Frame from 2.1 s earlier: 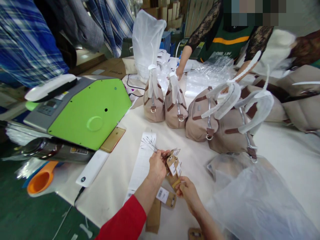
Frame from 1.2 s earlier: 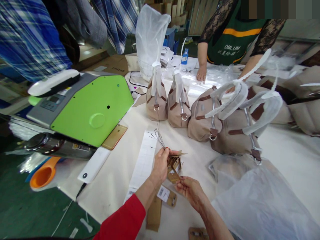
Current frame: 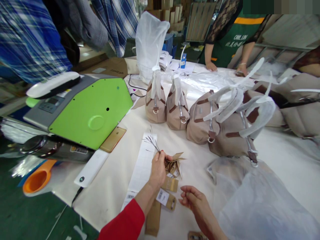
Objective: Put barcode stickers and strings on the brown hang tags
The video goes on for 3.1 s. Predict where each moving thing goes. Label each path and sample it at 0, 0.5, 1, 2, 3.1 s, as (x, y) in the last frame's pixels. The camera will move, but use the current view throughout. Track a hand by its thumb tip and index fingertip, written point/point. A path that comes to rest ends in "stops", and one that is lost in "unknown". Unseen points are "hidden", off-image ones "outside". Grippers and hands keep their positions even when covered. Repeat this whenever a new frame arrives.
bunch of brown hang tags with black strings: (172, 166) (170, 167) (169, 166) (166, 162) (188, 163)
single thin tag string: (184, 188) (186, 192) (199, 179) (198, 180) hidden
left hand: (165, 150)/(168, 157) (161, 148)/(160, 157) (157, 147)/(158, 155) (161, 152)/(163, 160) (183, 166)/(187, 163)
right hand: (185, 194)/(183, 191) (190, 201)/(187, 200) (188, 197)/(187, 189) (164, 169)/(161, 172) (186, 161)/(185, 167)

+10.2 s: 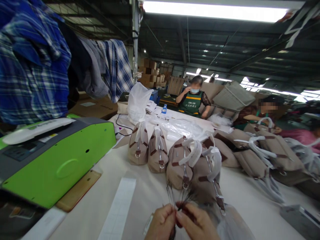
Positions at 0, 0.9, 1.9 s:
bunch of brown hang tags with black strings: (176, 210) outside (153, 213)
left hand: (178, 211)/(177, 225) (178, 227)/(174, 238) (158, 204)/(159, 207)
right hand: (177, 215)/(174, 211) (174, 212)/(175, 217) outside

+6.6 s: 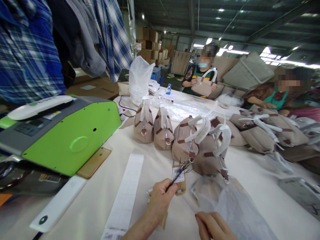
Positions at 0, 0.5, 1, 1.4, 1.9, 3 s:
bunch of brown hang tags with black strings: (170, 190) (176, 200) (173, 202) (177, 201) (173, 205) (177, 208)
left hand: (178, 185)/(176, 193) (184, 189)/(179, 198) (178, 193)/(177, 192) (191, 199)/(183, 197) (181, 185)/(175, 190) (190, 207)/(189, 209)

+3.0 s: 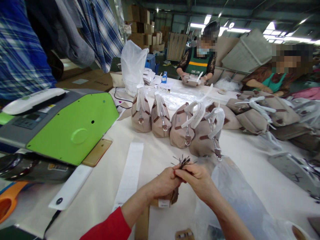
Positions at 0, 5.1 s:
left hand: (186, 180)/(186, 182) outside/(139, 233)

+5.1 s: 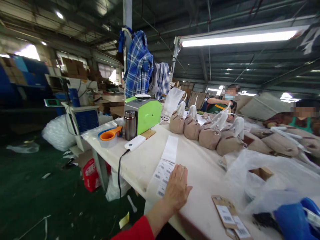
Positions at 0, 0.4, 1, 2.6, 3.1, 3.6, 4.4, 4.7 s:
white barcode price sticker: hidden hidden hidden (178, 195) (180, 182) (190, 176) (183, 174) (183, 173)
left hand: (186, 185)/(183, 169) (147, 194)/(142, 190) (164, 198)/(167, 196) (176, 184)/(172, 197) (176, 177)/(173, 183) (175, 172)/(177, 170) (174, 177)/(176, 168) (174, 176)/(177, 168)

